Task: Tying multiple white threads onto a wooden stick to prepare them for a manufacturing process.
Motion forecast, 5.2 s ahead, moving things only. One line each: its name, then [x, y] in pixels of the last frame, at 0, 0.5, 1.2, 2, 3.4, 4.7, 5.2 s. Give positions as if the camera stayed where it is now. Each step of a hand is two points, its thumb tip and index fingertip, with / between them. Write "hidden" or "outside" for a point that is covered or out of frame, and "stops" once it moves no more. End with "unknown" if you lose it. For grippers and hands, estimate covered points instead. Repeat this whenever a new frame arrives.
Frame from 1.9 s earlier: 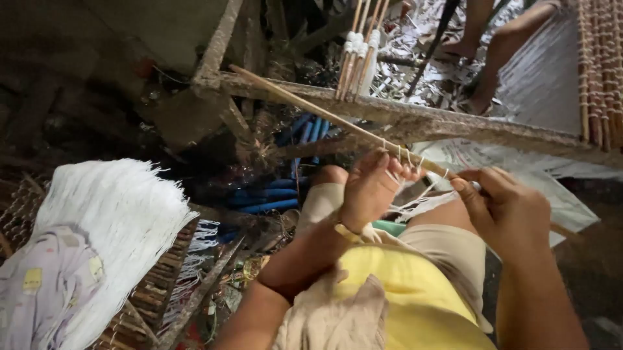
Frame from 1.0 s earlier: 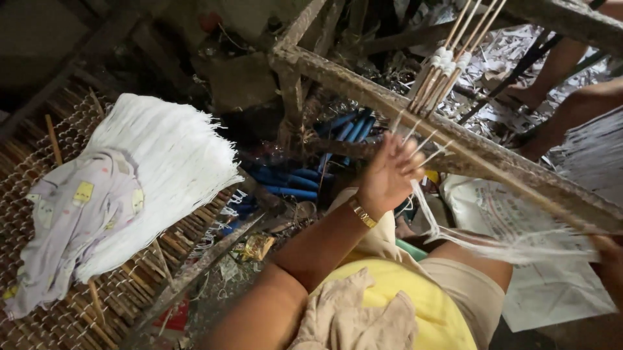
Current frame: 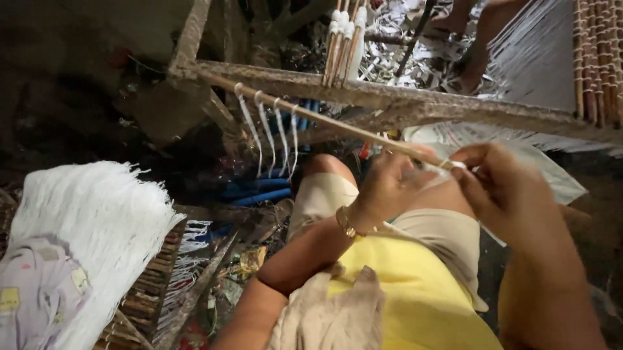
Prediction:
wooden stick with white threads: [391, 144] [374, 137] [381, 143] [380, 140] [396, 133] [345, 126] [337, 125]
left hand: [429, 172]/[428, 161] [434, 182]/[436, 177] [423, 176]/[428, 171] [421, 175]/[428, 169] [320, 126]/[328, 121] [428, 183]/[435, 173] [405, 167]/[417, 163]
right hand: [462, 172]/[458, 165] [457, 173]/[456, 164] [447, 172]/[455, 165] [451, 169]/[445, 162] [459, 157]/[459, 153] [450, 170]/[448, 160] [438, 173]/[449, 163]

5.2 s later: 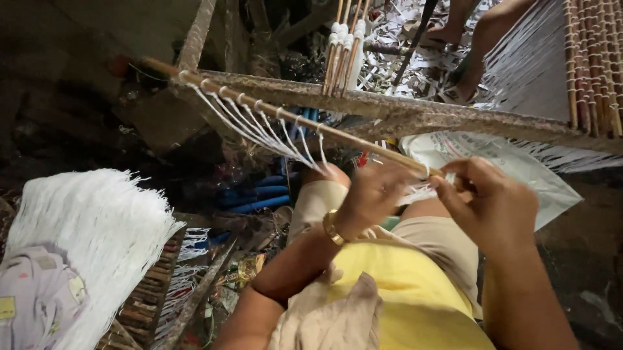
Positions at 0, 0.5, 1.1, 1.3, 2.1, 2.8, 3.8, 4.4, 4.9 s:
wooden stick with white threads: [336, 133] [327, 123] [325, 126] [327, 128] [311, 110] [364, 99] [355, 100] [267, 112] [274, 102]
left hand: [404, 176]/[415, 171] [398, 166]/[401, 158] [414, 180]/[412, 180] [393, 165]/[399, 163] [368, 154]/[373, 170] [331, 165]/[341, 185] [376, 225]/[386, 215] [418, 192]/[418, 184] [420, 187]/[423, 180]
right hand: [436, 181]/[447, 171] [447, 175]/[442, 168] [433, 180]/[436, 170] [437, 177]/[445, 173] [437, 173]/[423, 156] [481, 144]/[476, 132] [476, 152]/[477, 139] [446, 179]/[441, 173] [445, 174]/[438, 163]

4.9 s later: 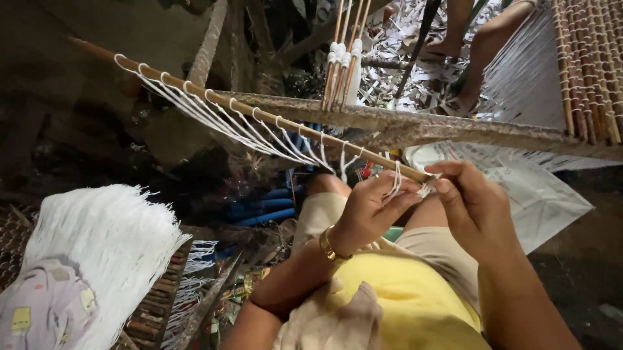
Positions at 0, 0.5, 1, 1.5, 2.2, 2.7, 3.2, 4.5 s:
wooden stick with white threads: [273, 119] [267, 126] [275, 126] [276, 125] [284, 114] [221, 136] [252, 143] [270, 119]
loose white thread strands: hidden hidden hidden hidden hidden [414, 216] [446, 250] [446, 250]
left hand: [415, 196]/[417, 190] [409, 196]/[402, 189] [417, 193]/[416, 188] [419, 192]/[420, 189] [403, 177]/[408, 163] [302, 159]/[312, 158] [362, 182]/[368, 176] [383, 171]/[390, 173]
right hand: [438, 184]/[432, 174] [447, 181]/[429, 171] [426, 182]/[425, 171] [433, 177]/[425, 172] [436, 185]/[426, 176] [492, 239]/[484, 231] [509, 199]/[499, 194] [435, 177]/[434, 177]

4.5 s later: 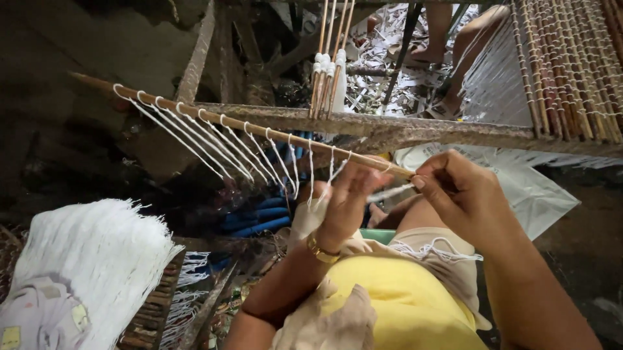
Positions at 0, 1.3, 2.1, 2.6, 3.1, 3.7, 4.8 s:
wooden stick with white threads: [258, 130] outside [529, 37] [545, 44] [537, 57] [528, 74] [528, 74]
wooden stick with white threads: [341, 57] [341, 57] [341, 57] [341, 57] [341, 57] [341, 57] [364, 192]
loose white thread strands: [436, 251] [436, 251] [436, 251] [436, 251] [475, 264] [431, 249] [264, 139]
left hand: [370, 177]/[377, 178] [356, 212]/[360, 218] [355, 213]/[359, 219] [365, 217]/[365, 225] [470, 254]/[459, 260] [447, 250]/[439, 244] [220, 146]/[228, 141]
right hand: [419, 181]/[418, 180] outside [520, 129]/[523, 109] [528, 123]/[532, 114] outside [446, 139]/[439, 135] [511, 217]/[498, 200]

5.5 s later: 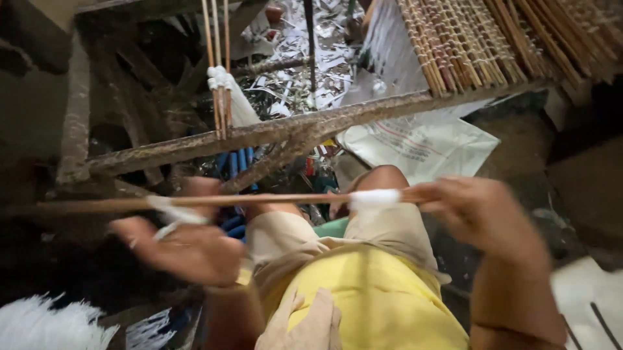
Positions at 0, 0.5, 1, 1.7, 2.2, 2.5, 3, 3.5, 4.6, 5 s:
wooden stick with white threads: [263, 199] [344, 201] [338, 180] [325, 170] [323, 171] [333, 165] [341, 164] [328, 166] [322, 171] [335, 169]
left hand: [169, 220]/[155, 220] [256, 208]/[271, 178] [350, 192]/[349, 183] [341, 191]/[345, 185] [344, 191]/[345, 185] [311, 182]/[319, 181] [305, 185]/[317, 182] [285, 181]/[292, 171] [328, 188]/[337, 180] [313, 187]/[311, 185]
right hand: [427, 207]/[414, 194] [379, 209]/[369, 188] [375, 179]/[368, 176] [364, 177]/[370, 175] [360, 178]/[365, 174] [364, 175]/[380, 171] [365, 173]/[383, 168] [356, 178]/[380, 176] [348, 184]/[365, 172] [358, 177]/[359, 162]

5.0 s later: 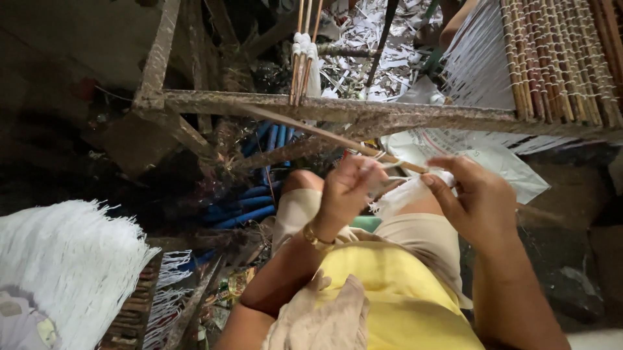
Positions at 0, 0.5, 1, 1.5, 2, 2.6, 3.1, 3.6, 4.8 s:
wooden stick with white threads: [399, 163] [395, 156] [375, 145] [407, 151] [463, 101] [468, 129] [422, 167] [372, 157] [365, 148]
left hand: [378, 174]/[377, 172] [350, 161]/[354, 146] [358, 148]/[360, 169] [276, 138]/[288, 127] [296, 148]/[313, 166] [354, 151]/[351, 126] [399, 174]/[409, 167] [389, 178]/[394, 176] [380, 168]/[387, 165]
right hand: [426, 177]/[430, 163] [445, 175]/[420, 158] [421, 169]/[402, 149] [449, 160]/[453, 154] unknown

